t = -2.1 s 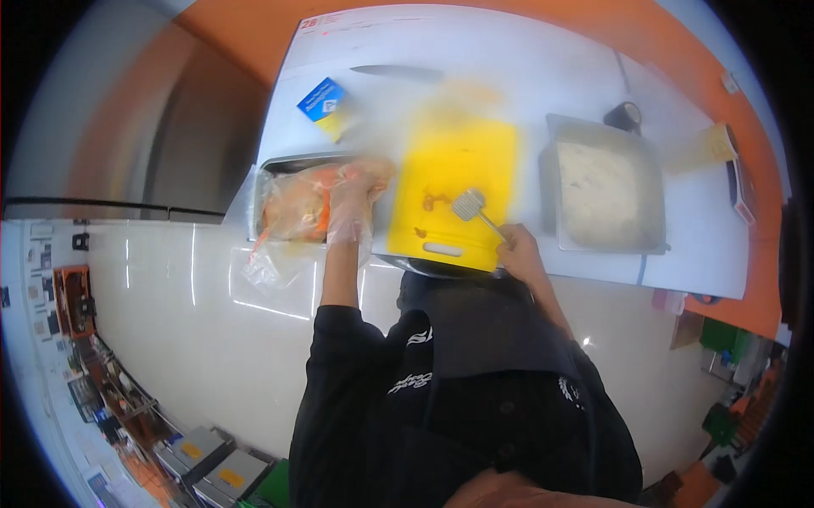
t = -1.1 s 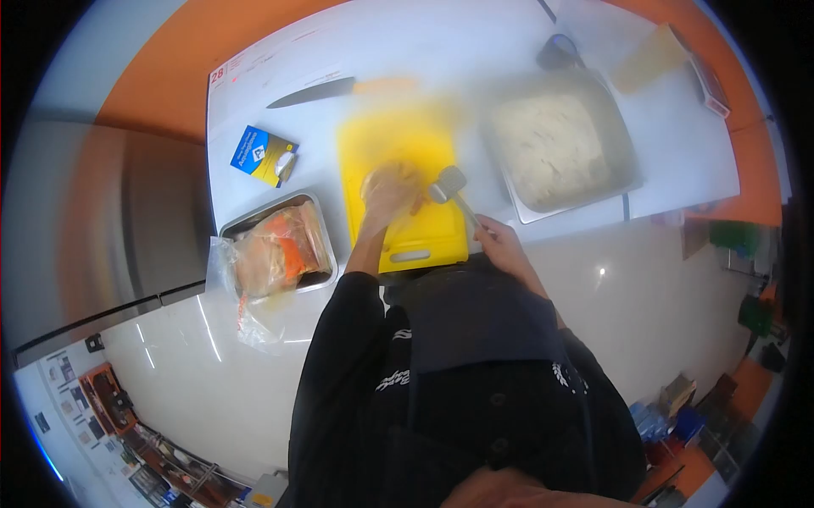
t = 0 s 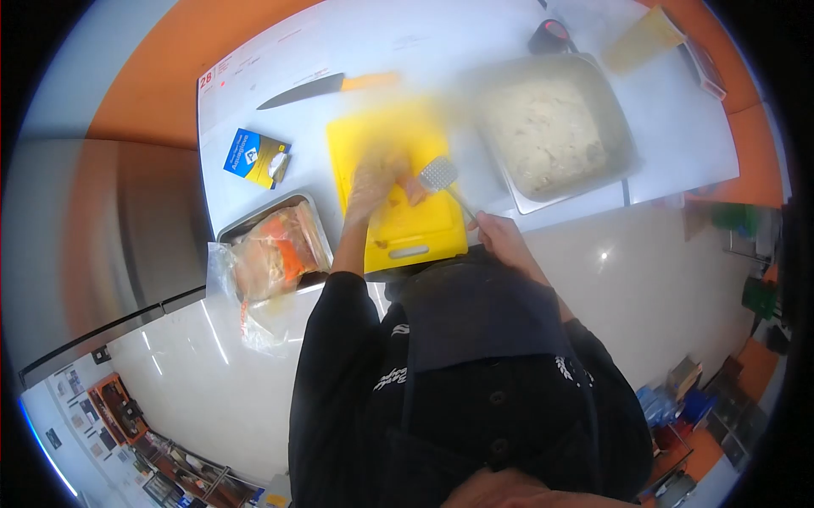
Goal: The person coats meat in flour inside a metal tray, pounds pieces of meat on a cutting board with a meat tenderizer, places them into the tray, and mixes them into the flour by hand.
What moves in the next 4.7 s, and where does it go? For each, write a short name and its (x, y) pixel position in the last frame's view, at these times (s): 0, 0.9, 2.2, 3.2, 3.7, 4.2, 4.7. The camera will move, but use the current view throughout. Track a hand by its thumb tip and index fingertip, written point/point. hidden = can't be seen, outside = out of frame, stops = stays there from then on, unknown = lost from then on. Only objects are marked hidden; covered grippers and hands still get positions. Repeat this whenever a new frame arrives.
metal meat tenderizer: (448, 185) (436, 195) (412, 153) (423, 169) (459, 202) (448, 209) (448, 206)
raw chicken piece, pink and yellow: (408, 182) (404, 177) (408, 178) (408, 178) (413, 179) (521, 142) (533, 149)
left hand: (400, 163)/(392, 149) (392, 161)/(386, 165) (374, 169)/(380, 176) (379, 158)/(385, 160) (413, 165)/(406, 160) (552, 136)/(542, 126) (365, 128)/(340, 111)
right hand: (481, 215)/(472, 230) (472, 215)/(476, 224) (441, 173)/(448, 186) (452, 190)/(460, 200) (492, 227)/(485, 239) (482, 232)/(483, 246) (485, 234)/(482, 239)

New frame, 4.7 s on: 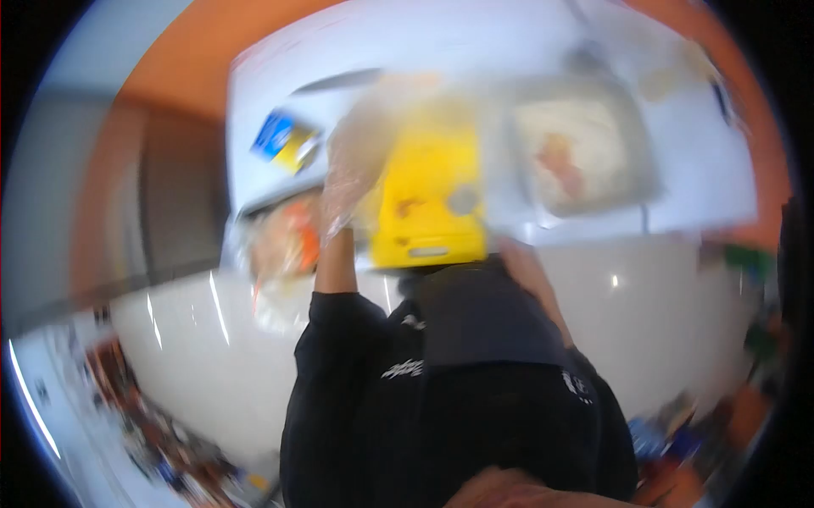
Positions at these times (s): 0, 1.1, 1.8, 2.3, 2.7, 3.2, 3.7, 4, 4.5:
metal meat tenderizer: (471, 210) (450, 200) (453, 199) (451, 201) (474, 194) (480, 190) (483, 188) (482, 185) (441, 173)
raw chicken piece, yellowish: hidden hidden (257, 262) (259, 240) (389, 176) (425, 173) (432, 170) (433, 171) (423, 172)
left hand: (400, 123)/(378, 104) (292, 242)/(291, 232) (265, 256)/(259, 242) (265, 235)/(266, 229) (401, 171)/(397, 168) (413, 167)/(401, 160) (438, 156)/(431, 157) (429, 157)/(430, 157) (412, 166)/(391, 159)
right hand: (503, 242)/(499, 247) (479, 223)/(486, 243) (483, 223)/(487, 241) (480, 223)/(484, 242) (501, 221)/(502, 241) (507, 219)/(505, 240) (509, 218)/(506, 237) (508, 216)/(505, 238) (474, 192)/(481, 206)

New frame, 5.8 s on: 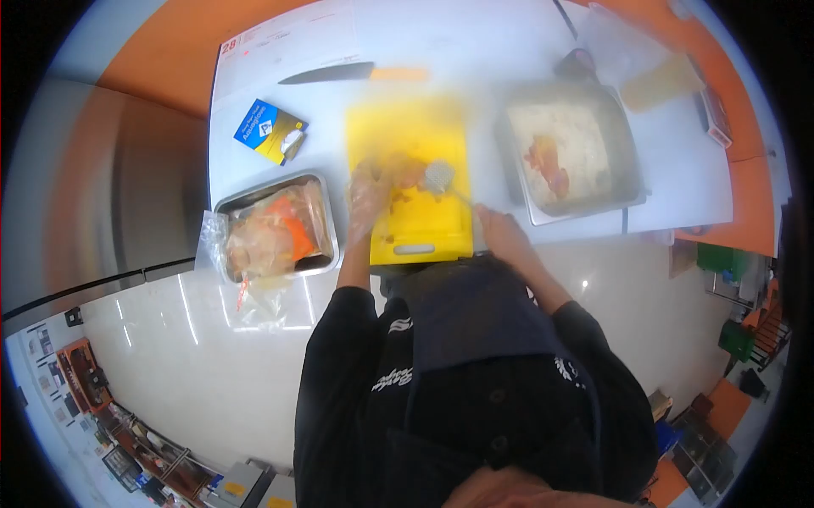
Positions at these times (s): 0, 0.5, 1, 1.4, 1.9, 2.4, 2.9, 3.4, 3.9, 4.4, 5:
metal meat tenderizer: (449, 188) (424, 182) (401, 163) (398, 194) (455, 210) (472, 210) (473, 205) (447, 190) stops
raw chicken piece, yellowish: (408, 171) (410, 174) (410, 174) (410, 174) (414, 173) (519, 131) (569, 145) stops
left hand: (397, 167)/(379, 161) (391, 163)/(387, 163) (377, 170)/(369, 161) (359, 175)/(353, 171) (429, 169)/(421, 166) (568, 138)/(547, 133) (475, 94)/(455, 68) (256, 246)/(255, 238) (283, 220)/(278, 216) (269, 236)/(271, 225) (198, 244)/(204, 236)
right hand: (478, 208)/(481, 219) (454, 199)/(460, 211) (428, 189)/(432, 194) (433, 209)/(442, 216) (487, 234)/(486, 246) (502, 240)/(492, 254) (501, 243)/(497, 245) (480, 214)/(484, 240) stops

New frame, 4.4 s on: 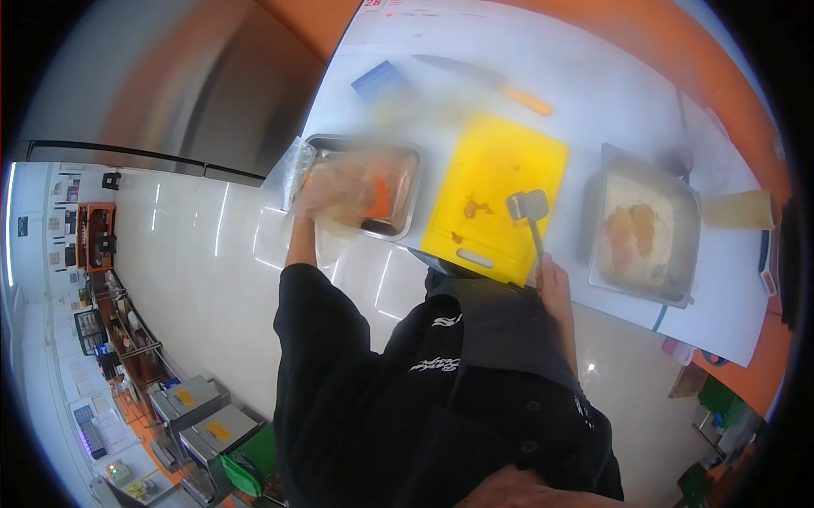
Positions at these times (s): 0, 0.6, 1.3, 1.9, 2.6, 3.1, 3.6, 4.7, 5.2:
metal meat tenderizer: (532, 220) (527, 218) (556, 228) (554, 222) (539, 202) (558, 208) stops
raw chicken piece, pinkish orange: hidden (303, 182) (520, 185) (530, 192) (519, 185) (517, 189) (506, 190) (501, 185) (471, 154)
left hand: (351, 186)/(356, 176) (288, 161)/(295, 156) (529, 178)/(506, 162) (542, 187)/(536, 193) (529, 179)/(520, 167) (527, 179)/(512, 170) (516, 192)/(507, 183) (511, 188)/(510, 178) (463, 145)/(459, 136)
right hand: (547, 256)/(538, 278) (543, 255)/(535, 278) (565, 269)/(552, 289) (562, 261)/(548, 280) (551, 240)/(543, 253) (562, 246)/(547, 260) stops

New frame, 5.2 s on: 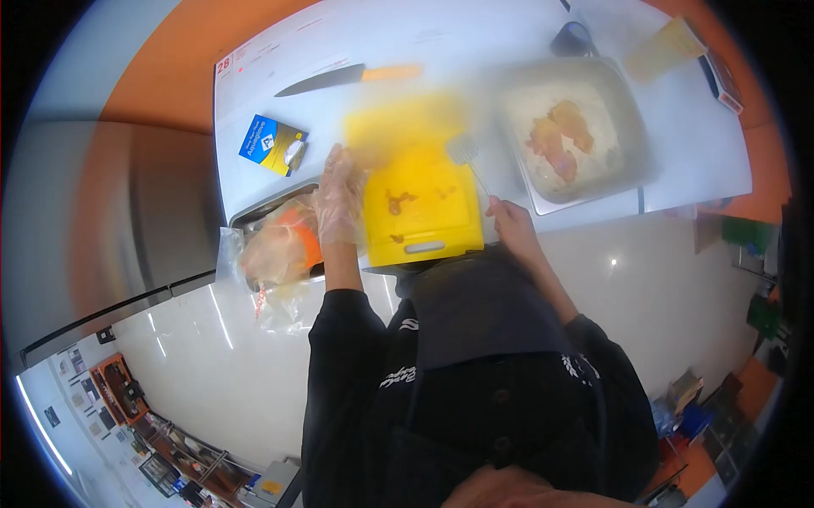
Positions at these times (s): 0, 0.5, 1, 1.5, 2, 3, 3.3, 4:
metal meat tenderizer: (469, 164) (470, 163) (444, 162) (447, 161) (409, 176) (435, 179) (436, 185) (458, 198)
raw chicken piece, pinkish orange: (360, 160) (413, 167) (411, 168) (410, 169) (410, 169) (405, 173) (413, 169) (423, 168)
left hand: (345, 159)/(342, 150) (425, 165)/(413, 145) (398, 164)/(399, 170) (380, 178)/(381, 178) (376, 192)/(360, 177) (394, 171)/(383, 168) (409, 169)/(395, 173) (434, 163)/(429, 168)
right hand: (494, 200)/(488, 219) (492, 201)/(488, 219) (477, 191)/(477, 205) (479, 188)/(485, 198) (438, 197)/(449, 203) (464, 200)/(476, 211) (472, 211)/(474, 210) (488, 222)/(491, 236)

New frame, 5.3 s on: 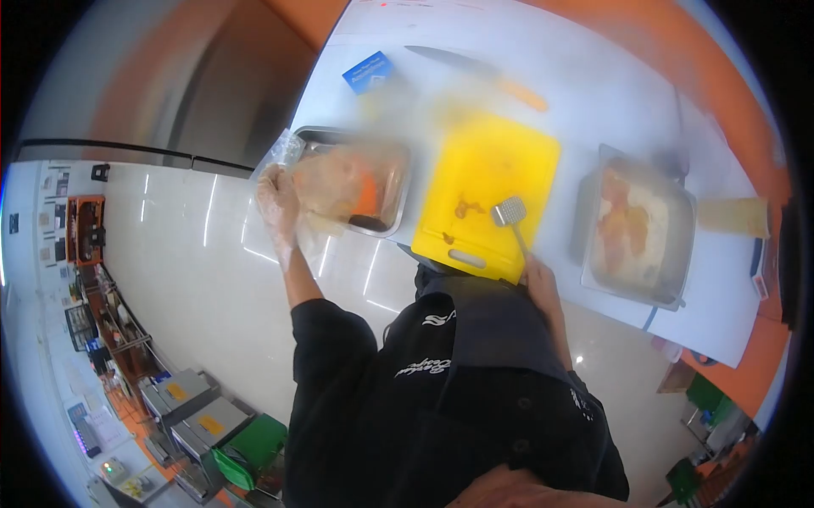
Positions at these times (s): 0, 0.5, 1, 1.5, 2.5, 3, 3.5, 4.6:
metal meat tenderizer: (514, 225) (508, 224) (511, 225) (506, 224) (548, 221) (540, 221) (519, 204) (491, 155)
raw chicken piece, long and pink: hidden hidden hidden (287, 174) (502, 181) (504, 184) (496, 176) (491, 176)
left hand: (290, 175)/(284, 165) (359, 176)/(349, 174) (349, 176)/(351, 169) (285, 171)/(291, 171) (492, 199)/(499, 187) (497, 160)/(497, 162) (478, 153)/(473, 145) (459, 154)/(455, 147)
right hand: (530, 256)/(525, 272) (524, 257)/(520, 274) (526, 256)/(521, 273) (525, 256)/(521, 273) (557, 261)/(539, 278) (549, 261)/(535, 277) (536, 240)/(534, 250) (510, 196)/(510, 204)

